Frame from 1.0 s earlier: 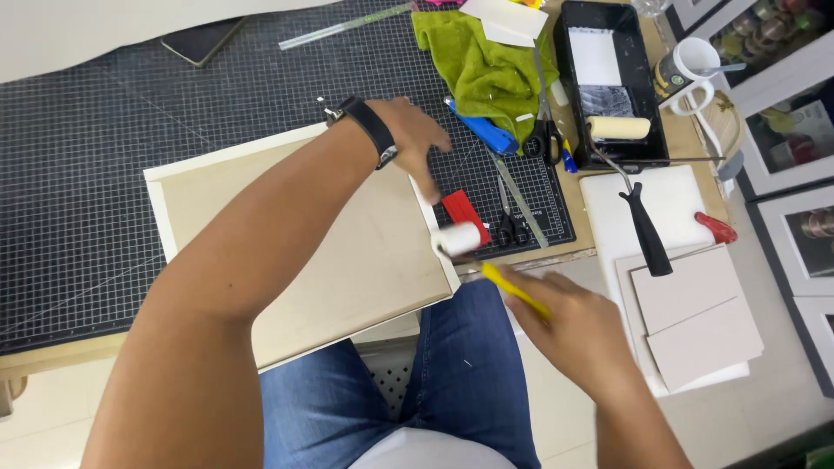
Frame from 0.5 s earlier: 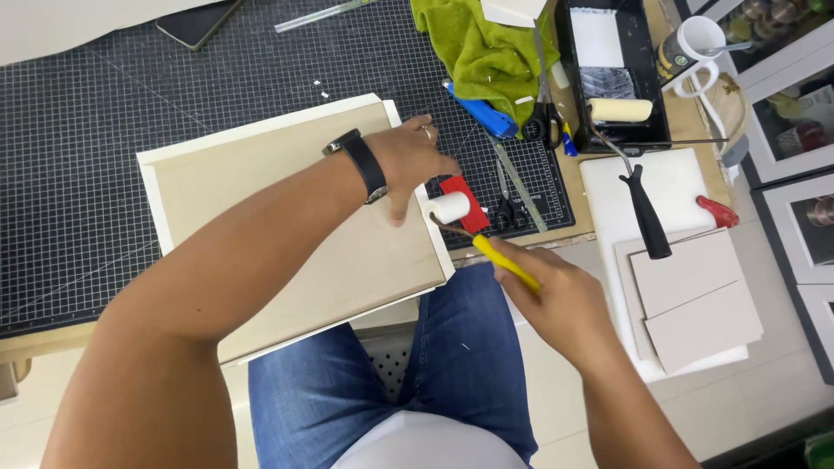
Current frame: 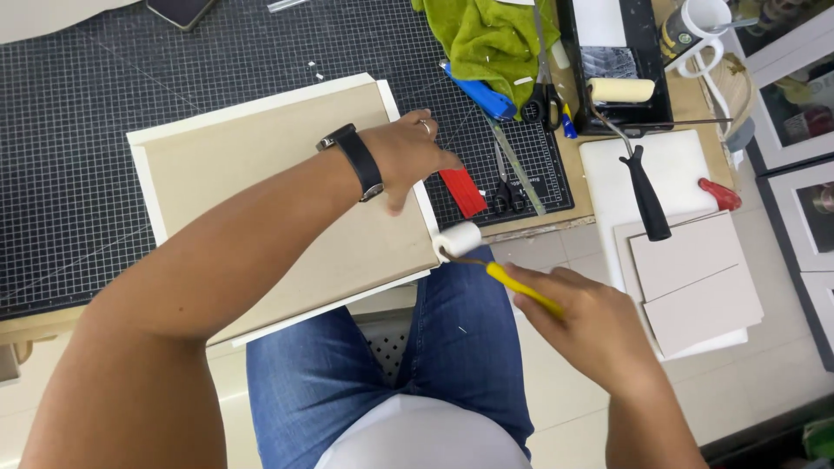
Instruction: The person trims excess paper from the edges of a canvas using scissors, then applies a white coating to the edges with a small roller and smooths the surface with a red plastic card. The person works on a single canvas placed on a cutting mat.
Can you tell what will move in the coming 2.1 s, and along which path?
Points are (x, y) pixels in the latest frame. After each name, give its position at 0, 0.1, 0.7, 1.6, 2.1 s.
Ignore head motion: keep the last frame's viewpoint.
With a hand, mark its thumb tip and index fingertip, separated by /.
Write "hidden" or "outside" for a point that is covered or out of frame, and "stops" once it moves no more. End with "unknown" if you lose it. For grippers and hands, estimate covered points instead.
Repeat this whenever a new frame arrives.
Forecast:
small white roller with yellow handle: (493, 268) (490, 260) (503, 258) (498, 274) (473, 229)
left hand: (387, 217)/(458, 167) (386, 216)/(460, 169) (389, 209)/(451, 171) (387, 210)/(452, 169) (389, 210)/(452, 152)
right hand: (520, 301)/(501, 261) (515, 295)/(502, 254) (532, 295)/(516, 266) (527, 303)/(510, 277) (491, 263)/(480, 234)

